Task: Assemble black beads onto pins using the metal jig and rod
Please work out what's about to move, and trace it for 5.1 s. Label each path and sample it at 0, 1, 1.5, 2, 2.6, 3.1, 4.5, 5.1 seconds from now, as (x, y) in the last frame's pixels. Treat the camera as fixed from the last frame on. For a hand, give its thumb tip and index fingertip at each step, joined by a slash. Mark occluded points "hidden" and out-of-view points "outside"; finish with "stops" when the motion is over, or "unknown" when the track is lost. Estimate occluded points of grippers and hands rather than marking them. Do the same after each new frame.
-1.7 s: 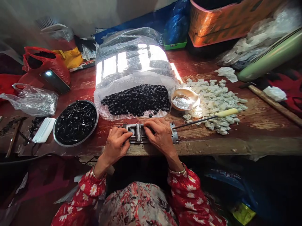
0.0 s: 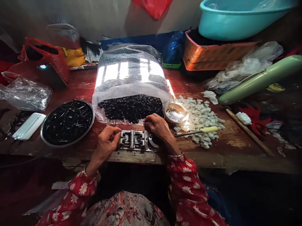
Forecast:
left hand: (119, 133)/(121, 131) (121, 136)/(122, 132) (121, 136)/(121, 132) (121, 136)/(122, 132) (121, 136)/(121, 133) (121, 136)/(122, 134) (125, 141)/(125, 136) (124, 141)/(125, 136)
right hand: (148, 122)/(145, 122) (176, 112)/(171, 110) (174, 113)/(170, 109) (172, 114)/(169, 112) (170, 114)/(167, 115) (137, 133)/(136, 137) (136, 139)/(134, 140) (138, 132)/(137, 133)

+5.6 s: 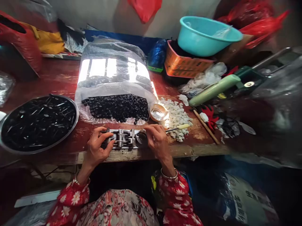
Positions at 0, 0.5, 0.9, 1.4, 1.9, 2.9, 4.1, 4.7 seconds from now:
metal lever rod with yellow handle: (172, 129) (168, 131) (169, 130) (169, 130) (169, 130) hidden (159, 173) (159, 174)
left hand: (113, 140)/(113, 135) (112, 139)/(112, 134) (111, 138)/(112, 133) (111, 139)/(112, 134) (112, 140)/(112, 134) (111, 141)/(114, 132) (112, 140)/(113, 131) (115, 147)/(112, 128)
right hand: (149, 130)/(144, 128) (167, 126)/(164, 125) (160, 118)/(157, 118) (138, 120)/(135, 122) (161, 118)/(160, 118) unknown

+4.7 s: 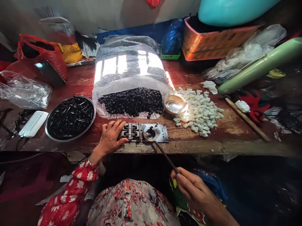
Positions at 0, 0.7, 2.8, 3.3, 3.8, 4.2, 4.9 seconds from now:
metal lever rod with yellow handle: (175, 169) (159, 173) (165, 178) (165, 179) (162, 177) (175, 169) hidden
right hand: (176, 173)/(172, 179) (158, 176)/(153, 181) (145, 180)/(151, 182) (143, 182)/(150, 179) (151, 181)/(153, 183) (172, 174)/(171, 176) unknown

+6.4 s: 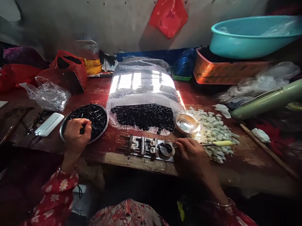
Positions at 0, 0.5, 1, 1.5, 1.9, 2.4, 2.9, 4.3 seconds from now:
left hand: (89, 123)/(88, 122) (126, 122)/(128, 120) (125, 124)/(126, 123) (126, 127)/(127, 126) (128, 130)/(128, 128) (136, 146)/(136, 144) (133, 143)/(134, 142) (136, 147)/(138, 144)
right hand: (177, 143)/(175, 142) (149, 129)/(149, 129) (156, 131)/(157, 130) (154, 150)/(152, 149) (155, 151)/(154, 149) (151, 148)/(149, 147) stops

